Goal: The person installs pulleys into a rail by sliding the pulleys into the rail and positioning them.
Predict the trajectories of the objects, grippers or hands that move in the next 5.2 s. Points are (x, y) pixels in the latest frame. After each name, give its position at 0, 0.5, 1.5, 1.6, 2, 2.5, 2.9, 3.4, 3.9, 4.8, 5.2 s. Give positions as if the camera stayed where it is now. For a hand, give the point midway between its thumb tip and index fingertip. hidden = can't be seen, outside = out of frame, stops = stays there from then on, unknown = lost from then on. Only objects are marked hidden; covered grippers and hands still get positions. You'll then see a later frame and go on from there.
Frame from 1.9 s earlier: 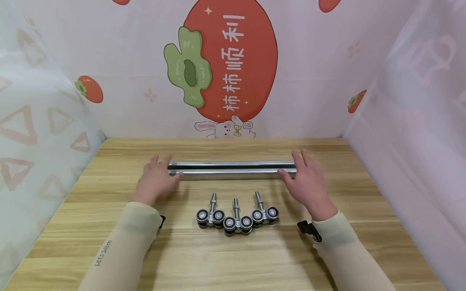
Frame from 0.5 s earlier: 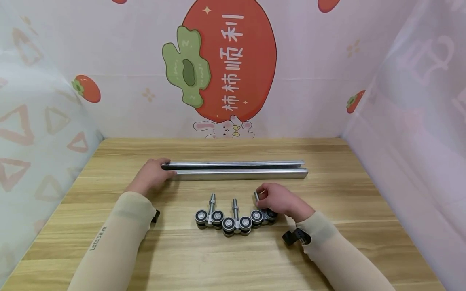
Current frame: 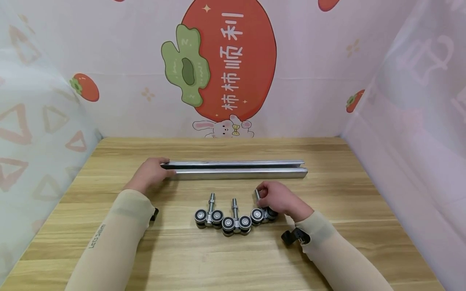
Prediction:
metal four-wheel pulley with bolt: (262, 212) (268, 205) (271, 194) (271, 193) (270, 192) (268, 189) (268, 188) (274, 187) (290, 183) (310, 178) (320, 177)
right hand: (254, 199) (261, 190) (266, 179) (267, 178) (269, 178) (271, 178) (271, 181) (277, 180) (295, 176) (315, 172) (325, 171)

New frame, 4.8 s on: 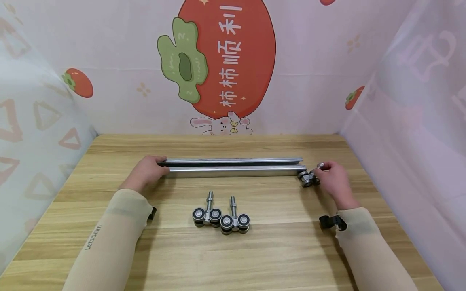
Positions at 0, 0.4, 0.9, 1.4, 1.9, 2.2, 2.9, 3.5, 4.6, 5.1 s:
metal four-wheel pulley with bolt: (309, 176) (319, 175) (330, 172) (339, 171) (330, 170) (324, 169) (312, 167) (310, 166) (301, 164) (296, 164)
right hand: (314, 170) (324, 168) (336, 165) (346, 163) (336, 162) (331, 162) (318, 159) (314, 159) (301, 160) (296, 159)

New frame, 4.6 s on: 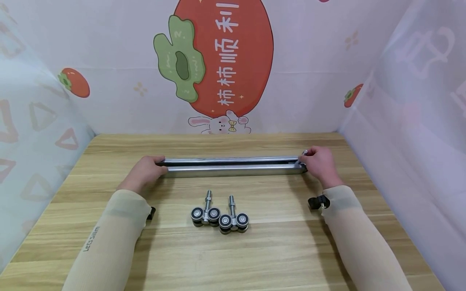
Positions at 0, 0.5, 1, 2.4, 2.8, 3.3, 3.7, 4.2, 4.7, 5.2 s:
metal four-wheel pulley with bolt: (299, 162) (295, 163) (278, 162) (228, 161) (212, 161) (193, 161) (179, 161) (168, 160) (164, 160) (159, 160)
right hand: (300, 158) (295, 158) (277, 159) (224, 161) (208, 161) (189, 162) (175, 162) (166, 162) (159, 163) (156, 163)

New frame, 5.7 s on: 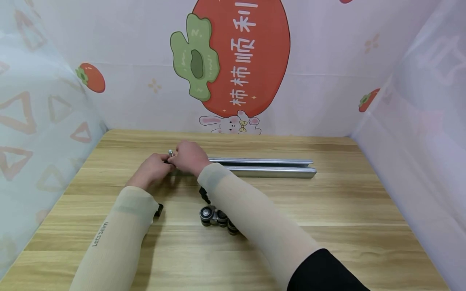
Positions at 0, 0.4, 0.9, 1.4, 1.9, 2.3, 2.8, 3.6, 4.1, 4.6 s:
metal four-wheel pulley with bolt: (232, 228) (232, 228) (232, 228) (232, 228) (232, 228) (232, 228) (251, 219) (254, 206) (257, 194) (261, 189)
right hand: (169, 160) (187, 144) (219, 152) (243, 182) (243, 191) (242, 194) (237, 199) (246, 188) (253, 174) (252, 176)

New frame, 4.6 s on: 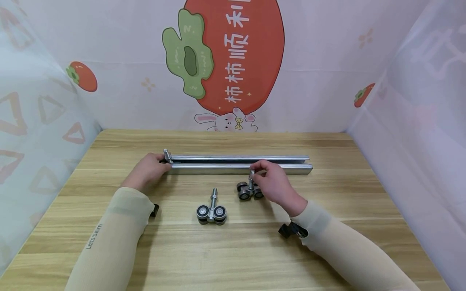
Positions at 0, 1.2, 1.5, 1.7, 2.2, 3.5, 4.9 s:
metal four-wheel pulley with bolt: (250, 188) (261, 186) (274, 183) (284, 181) (307, 178) (352, 170) (318, 165)
right hand: (248, 174) (264, 180) (276, 177) (287, 175) (310, 171) (360, 161) (323, 156)

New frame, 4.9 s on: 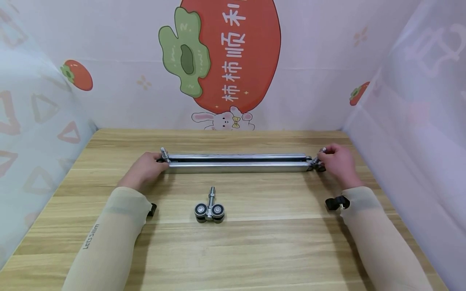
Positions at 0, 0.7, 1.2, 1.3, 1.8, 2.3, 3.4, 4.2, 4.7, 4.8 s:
metal four-wheel pulley with bolt: (315, 163) (310, 162) (303, 160) (303, 160) (286, 159) (260, 158) (236, 157) stops
right hand: (319, 154) (311, 154) (304, 154) (304, 154) (286, 155) (257, 155) (232, 154) (220, 178) (211, 186) (210, 187)

